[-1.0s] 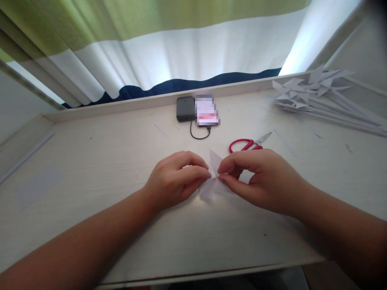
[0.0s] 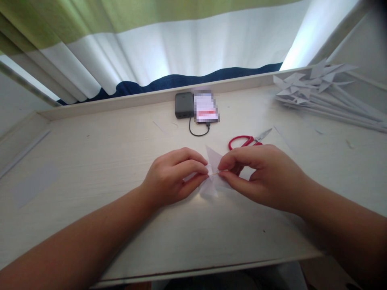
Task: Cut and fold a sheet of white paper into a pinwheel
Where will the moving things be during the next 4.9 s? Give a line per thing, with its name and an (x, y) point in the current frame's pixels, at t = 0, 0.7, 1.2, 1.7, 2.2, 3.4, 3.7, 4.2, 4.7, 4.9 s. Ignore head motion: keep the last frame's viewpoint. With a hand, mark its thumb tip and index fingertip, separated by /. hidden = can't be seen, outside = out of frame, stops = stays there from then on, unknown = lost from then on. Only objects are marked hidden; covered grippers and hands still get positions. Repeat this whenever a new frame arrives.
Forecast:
left hand: (205, 177)/(208, 174) (204, 176)/(214, 174) (204, 173)/(203, 173) (207, 185)/(209, 168) (203, 172)/(203, 162) (200, 170)/(195, 171) (202, 172)/(195, 165) (199, 169)/(198, 164) (198, 172)/(200, 167) (196, 171)/(198, 166)
right hand: (225, 175)/(222, 176) (224, 177)/(220, 178) (223, 175)/(220, 176) (225, 169)/(221, 169) (224, 167)/(222, 169) (222, 167)/(220, 170) (222, 170)/(219, 172) stops

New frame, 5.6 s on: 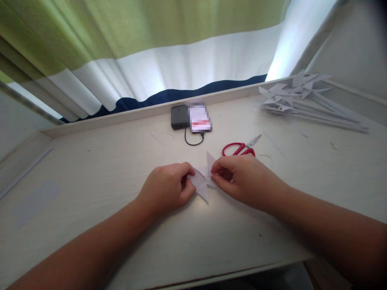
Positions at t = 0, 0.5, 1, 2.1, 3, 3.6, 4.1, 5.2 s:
left hand: (188, 182)/(193, 178) (192, 182)/(196, 174) (195, 173)/(197, 167) (202, 184)/(200, 181) (200, 181)/(197, 183) (202, 180)/(198, 178) (200, 180)/(197, 183) (200, 180)/(203, 179)

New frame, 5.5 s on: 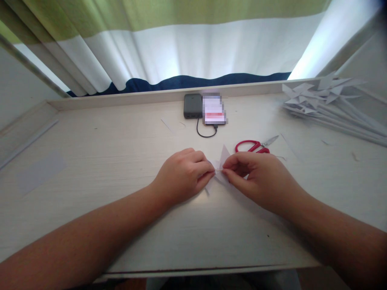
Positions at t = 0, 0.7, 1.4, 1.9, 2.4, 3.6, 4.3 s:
white paper pinwheel: (219, 171) (219, 171) (220, 173) (219, 174) (220, 176) (217, 180) (213, 179)
left hand: (214, 173)/(213, 174) (214, 174)/(212, 175) (214, 176)/(213, 175) (216, 178)/(216, 177) (215, 180)/(218, 177) (211, 175)/(197, 176) (209, 179)/(204, 174)
right hand: (228, 173)/(227, 175) (228, 173)/(226, 176) (229, 175)/(226, 177) (229, 175)/(226, 178) (228, 176)/(227, 179) (223, 177)/(226, 179) (218, 180)/(221, 181)

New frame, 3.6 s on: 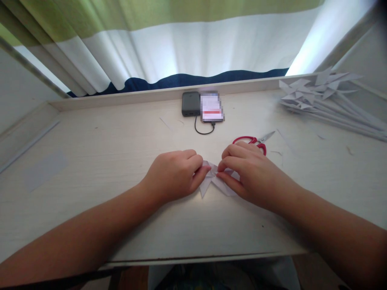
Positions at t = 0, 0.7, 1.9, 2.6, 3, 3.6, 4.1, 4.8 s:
white paper pinwheel: (214, 175) (209, 175) (216, 180) (215, 179) (214, 179) (213, 182) (216, 186) (225, 212)
left hand: (208, 170)/(195, 172) (206, 174)/(202, 169) (210, 191)/(210, 184) (206, 183)/(206, 183) (204, 183)/(202, 187) (205, 187)/(203, 190) (212, 193)/(210, 187) (218, 218)/(225, 212)
right hand: (219, 172)/(222, 174) (215, 175)/(217, 176) (225, 178)/(223, 182) (224, 175)/(227, 180) (223, 177)/(226, 182) (221, 180)/(221, 185) (221, 185)/(220, 188) (237, 189)/(223, 200)

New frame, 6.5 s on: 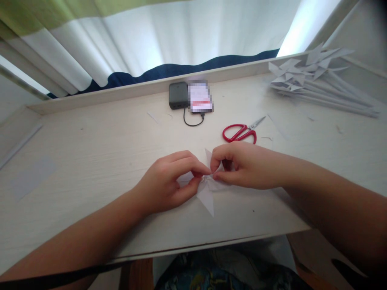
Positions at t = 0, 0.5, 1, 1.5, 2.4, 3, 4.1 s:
white paper pinwheel: (209, 180) (207, 173) (207, 172) (207, 172) (207, 171) (203, 172) (206, 169)
left hand: (197, 179)/(210, 177) (195, 175)/(203, 172) (194, 175)/(202, 173) (194, 175)/(203, 173) (194, 174)/(204, 173) (189, 174)/(202, 174) (190, 172)/(201, 172)
right hand: (217, 177)/(216, 178) (215, 169)/(212, 174) (215, 167)/(212, 174) (214, 167)/(212, 173) (214, 167)/(210, 171) (212, 170)/(209, 170) (208, 164)/(211, 170)

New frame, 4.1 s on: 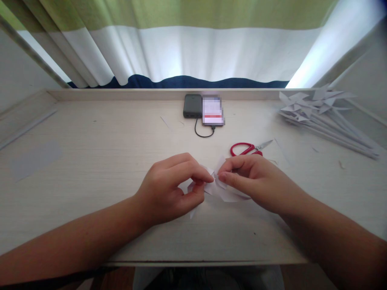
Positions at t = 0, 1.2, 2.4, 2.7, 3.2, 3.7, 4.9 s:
white paper pinwheel: (215, 182) (217, 181) (216, 180) (215, 180) (214, 178) (214, 179) (212, 171)
left hand: (200, 182)/(212, 185) (203, 183)/(215, 186) (204, 184)/(215, 187) (206, 185)/(216, 189) (205, 189)/(219, 190) (211, 196)/(222, 193) (204, 181)/(212, 181)
right hand: (218, 178)/(218, 184) (222, 178)/(221, 184) (219, 182)/(218, 186) (219, 181)/(217, 186) (219, 184)/(219, 188) (222, 183)/(220, 190) (223, 175)/(218, 176)

